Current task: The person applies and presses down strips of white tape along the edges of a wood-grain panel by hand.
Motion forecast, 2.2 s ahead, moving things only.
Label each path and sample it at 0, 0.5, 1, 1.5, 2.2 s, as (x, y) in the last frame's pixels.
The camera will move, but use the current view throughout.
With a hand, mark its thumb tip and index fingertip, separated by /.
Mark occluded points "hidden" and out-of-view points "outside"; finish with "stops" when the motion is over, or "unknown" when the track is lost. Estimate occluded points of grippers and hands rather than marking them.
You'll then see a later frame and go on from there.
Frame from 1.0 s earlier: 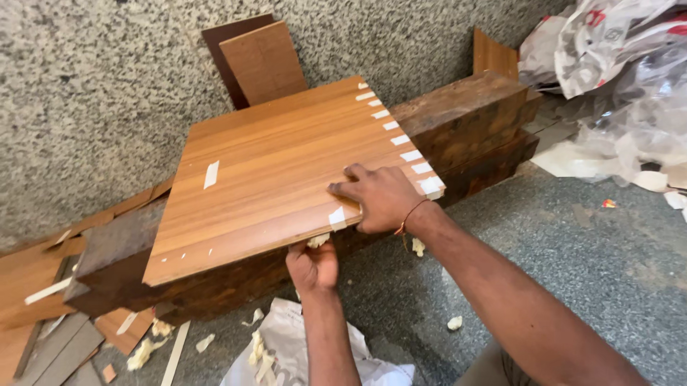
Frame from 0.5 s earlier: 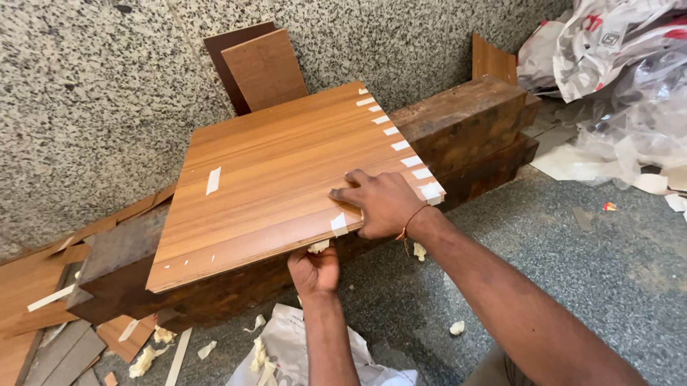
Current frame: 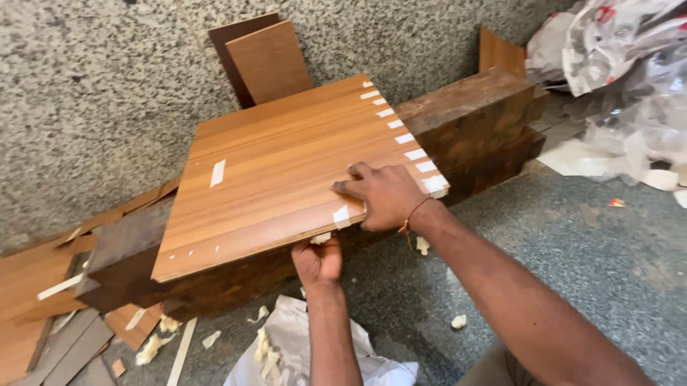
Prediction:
left hand: (303, 227)/(303, 214) (305, 226)/(303, 213) (303, 225)/(305, 215) (296, 226)/(304, 211) (310, 230)/(307, 227)

